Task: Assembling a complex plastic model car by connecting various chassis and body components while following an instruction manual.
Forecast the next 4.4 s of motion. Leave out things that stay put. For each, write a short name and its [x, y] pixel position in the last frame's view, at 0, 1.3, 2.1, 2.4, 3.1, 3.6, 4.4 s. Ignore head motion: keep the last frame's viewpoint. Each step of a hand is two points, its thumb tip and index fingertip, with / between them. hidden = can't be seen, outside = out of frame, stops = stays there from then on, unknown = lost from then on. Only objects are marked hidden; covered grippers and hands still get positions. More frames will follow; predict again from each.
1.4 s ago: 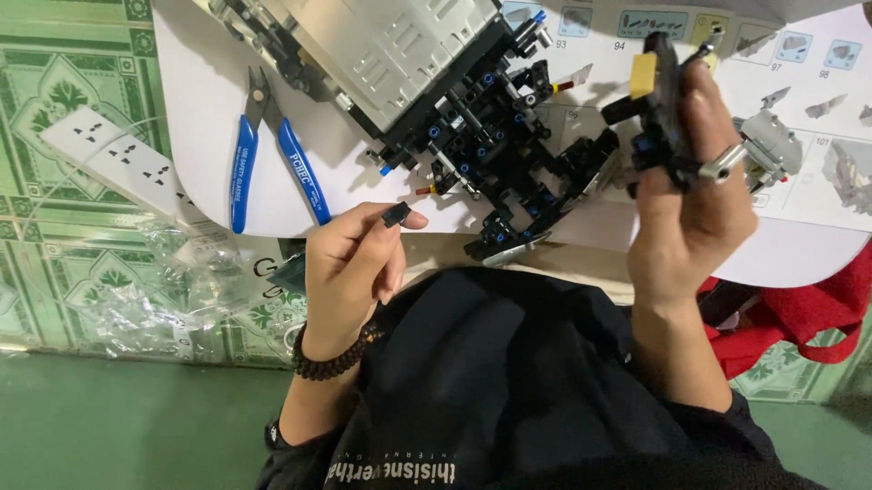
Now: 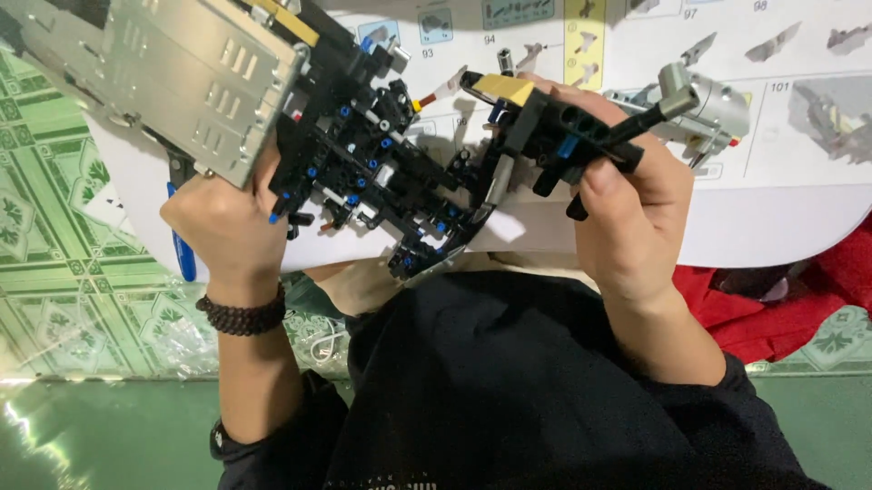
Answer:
black curved body panel assembly: [561, 129] [505, 127] [545, 57] [528, 21] [538, 23] stops
silver and black model car chassis: [259, 102] [217, 99] [217, 99] [216, 67] [191, 75] [194, 74] [208, 77]
left hand: [266, 137]/[254, 127] [248, 270]/[245, 255] [304, 212]/[302, 229] [330, 114]/[333, 95] [345, 125]/[331, 111] [340, 112]/[327, 105] [342, 116]/[340, 112]
right hand: [587, 171]/[565, 102] [583, 149]/[511, 74] [556, 127]/[571, 45] [513, 103]/[538, 14] [401, 153]/[397, 145] [404, 148]/[393, 127] [404, 160]/[402, 149]

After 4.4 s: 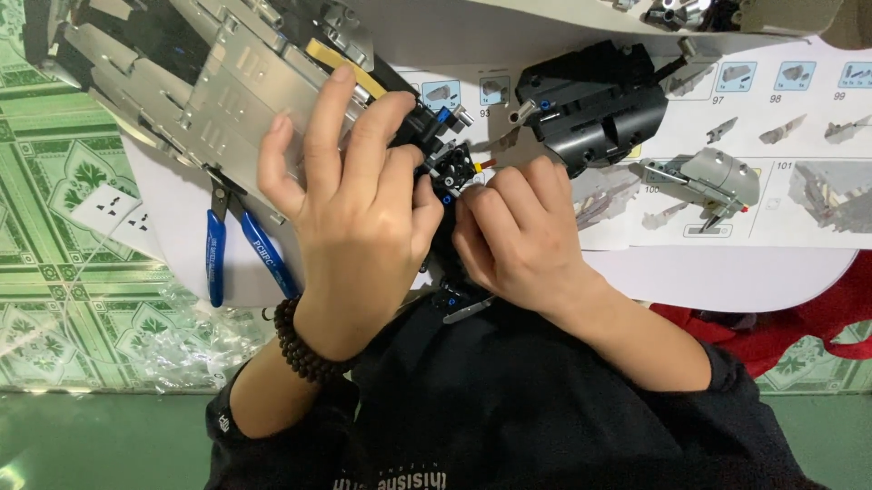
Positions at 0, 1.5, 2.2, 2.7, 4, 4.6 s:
silver and black model car chassis: [279, 116] [302, 119] stops
left hand: [415, 166]/[417, 165] [440, 208]/[464, 168] [438, 180]/[438, 157] [422, 218]/[428, 187] [425, 209]/[427, 203] [428, 207]/[430, 199]
right hand: [459, 206]/[463, 198] [473, 211]/[482, 175] [470, 204]/[478, 193] [482, 200]/[431, 162] [456, 187]/[440, 159] [468, 190]/[452, 157]

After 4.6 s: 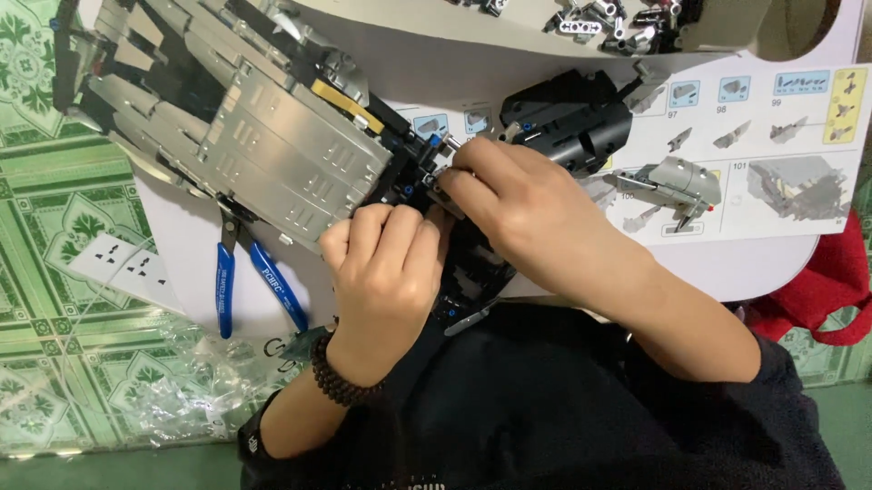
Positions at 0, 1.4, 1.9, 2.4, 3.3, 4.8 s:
left hand: [432, 227]/[434, 219] [422, 212]/[432, 183] [431, 196]/[431, 198] [442, 192]/[445, 183] [384, 219]/[401, 211] [365, 224]/[352, 178]
right hand: [469, 208]/[452, 179] [488, 202]/[457, 173] [495, 196]/[453, 174] [490, 201]/[460, 168] [486, 352]/[514, 377] [454, 206]/[447, 170]

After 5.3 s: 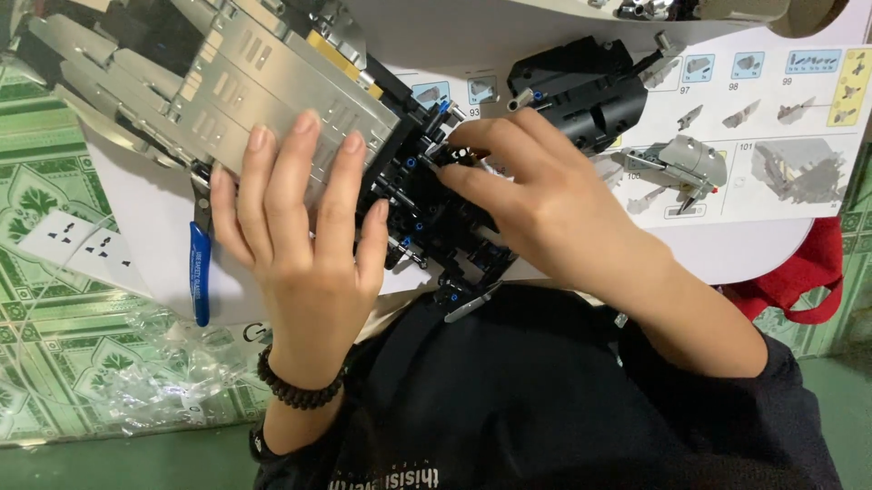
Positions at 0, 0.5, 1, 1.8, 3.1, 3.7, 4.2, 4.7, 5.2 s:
left hand: [380, 195]/[358, 136] [383, 199]/[357, 140] [383, 200]/[354, 138] [390, 198]/[362, 138] [402, 176]/[402, 176] [411, 188]/[418, 184] [390, 175]/[400, 171] [425, 172]/[429, 172] [415, 169]/[424, 153]
right hand: [493, 195]/[448, 167] [497, 174]/[449, 157] [471, 188]/[451, 166] [490, 177]/[455, 149] [481, 205]/[456, 197] [488, 199]/[452, 168] [473, 212]/[477, 192] [468, 195]/[473, 189] [477, 218]/[483, 199]

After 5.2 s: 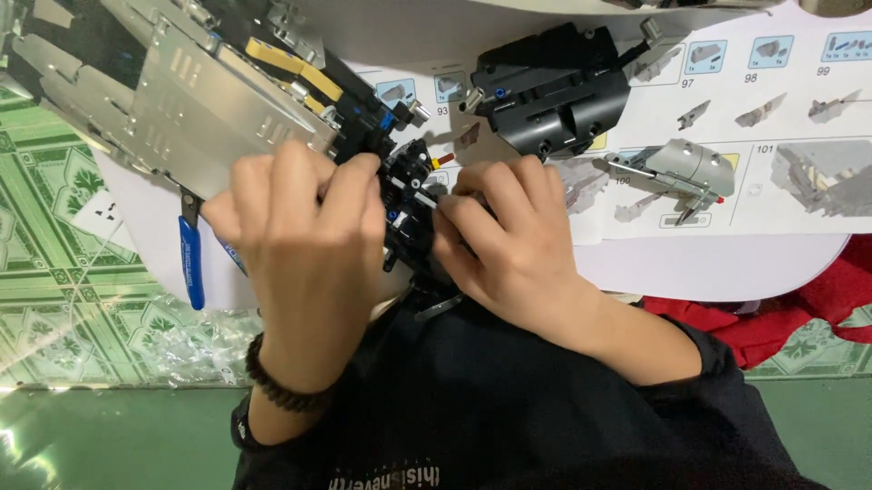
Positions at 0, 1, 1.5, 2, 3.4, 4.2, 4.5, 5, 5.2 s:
silver and black model car chassis: [245, 120] [245, 120] [245, 120] [245, 120] [266, 123] stops
thin silver axle pin: [425, 200] [342, 257] hidden hidden [432, 198] [428, 202] [427, 197] [428, 191] [422, 190]
left hand: [367, 170]/[372, 155] [310, 233]/[312, 217] [360, 246]/[360, 245] [409, 256]/[418, 233] [410, 188]/[405, 189] [416, 188]/[412, 194] [411, 186]/[413, 195] [417, 188]/[412, 192] [412, 183]/[418, 192]
right hand: [439, 221]/[440, 202] [441, 200]/[397, 176] [465, 218]/[392, 176] [447, 253]/[439, 239] [458, 209]/[454, 204] [447, 205]/[447, 212] [451, 195]/[448, 201] [444, 195]/[444, 189] [440, 187]/[439, 183]

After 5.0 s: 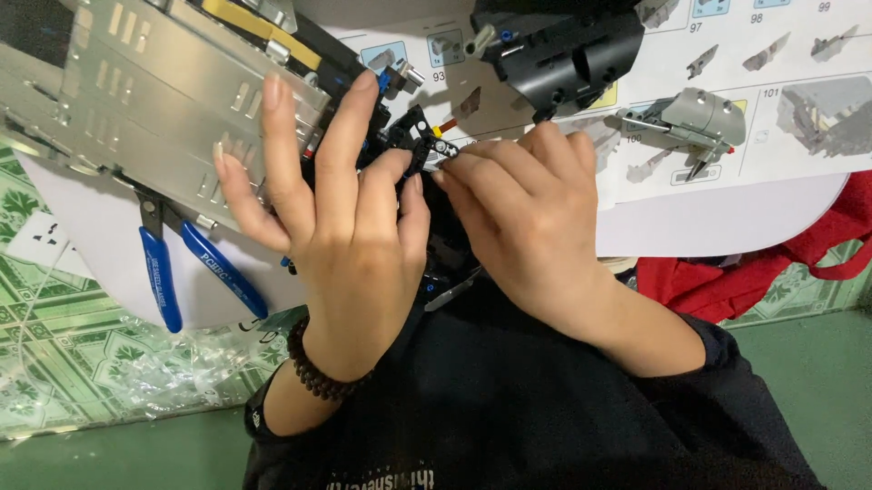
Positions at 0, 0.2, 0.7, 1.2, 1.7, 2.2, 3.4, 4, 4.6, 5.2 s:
silver and black model car chassis: [232, 98] [232, 100] [234, 100] [259, 105] [245, 99] [235, 105] [235, 119] [247, 124] [265, 103] [247, 113]
thin silver axle pin: [433, 165] [427, 166] [429, 164] [430, 163] [432, 161] [430, 172] [442, 175] [448, 170] [450, 172] [436, 175]
left hand: [414, 165]/[409, 169] [408, 160]/[416, 169] [411, 147]/[412, 130] [418, 156]/[413, 144] [409, 166]/[409, 138] [409, 163]/[406, 141] [412, 165]/[410, 160] [439, 135]/[413, 142] [423, 169]/[417, 152] [419, 159]/[406, 155]
right hand: [446, 171]/[447, 163] [441, 161]/[441, 156] [425, 172]/[428, 145] [426, 167]/[438, 151] [428, 170]/[448, 157] [443, 182]/[446, 170] [454, 187]/[461, 180] [452, 188]/[448, 175] [467, 191]/[461, 165] [448, 177]/[451, 173]

